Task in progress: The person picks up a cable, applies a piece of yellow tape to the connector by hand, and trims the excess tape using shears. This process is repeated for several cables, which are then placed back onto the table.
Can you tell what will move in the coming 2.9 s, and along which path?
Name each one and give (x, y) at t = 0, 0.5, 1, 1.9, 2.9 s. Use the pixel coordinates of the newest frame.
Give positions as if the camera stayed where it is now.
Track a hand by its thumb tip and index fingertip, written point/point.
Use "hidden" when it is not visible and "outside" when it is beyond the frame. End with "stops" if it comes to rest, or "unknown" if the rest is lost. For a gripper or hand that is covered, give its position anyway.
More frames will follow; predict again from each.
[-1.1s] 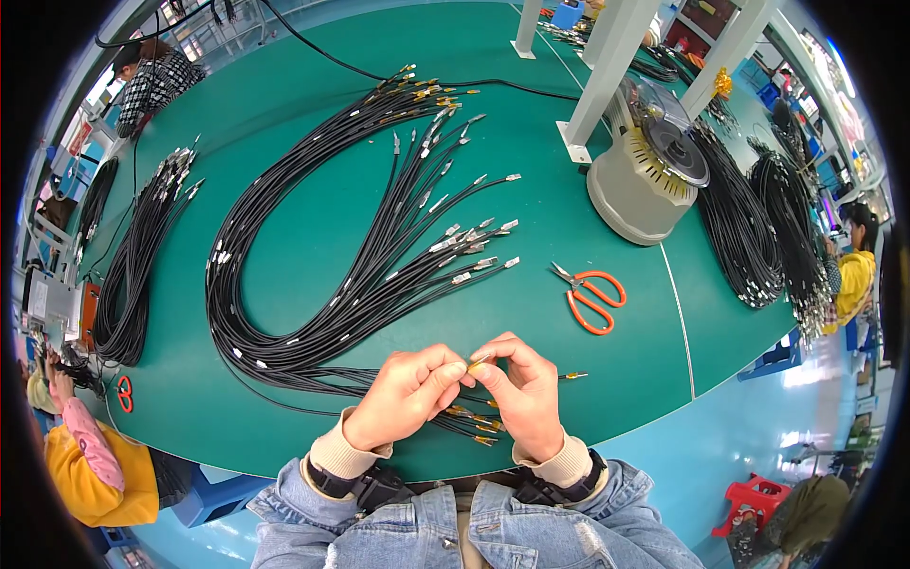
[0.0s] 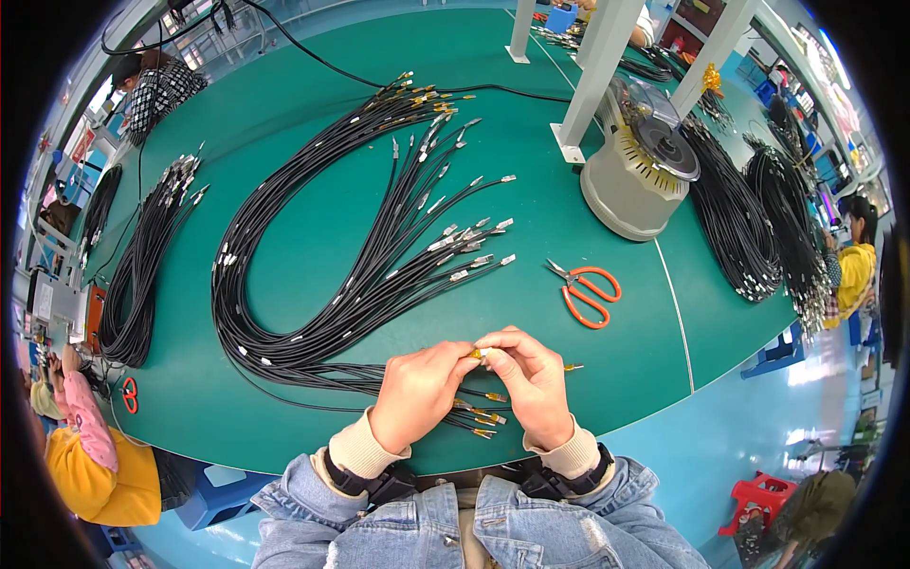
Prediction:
black cable with yellow-taped connector: (471, 354) (476, 368) (554, 364) stops
black cable with bare silver connector: (495, 266) (495, 266) (500, 271) (542, 337) (541, 332)
left hand: (473, 360)/(469, 356) (483, 373)/(486, 401) (438, 310)/(436, 300) (553, 349)/(553, 336) (566, 330)/(564, 322)
right hand: (489, 355)/(478, 343) (504, 374)/(491, 370) (542, 364)/(537, 357) (588, 326)/(578, 326) (698, 177)/(693, 177)

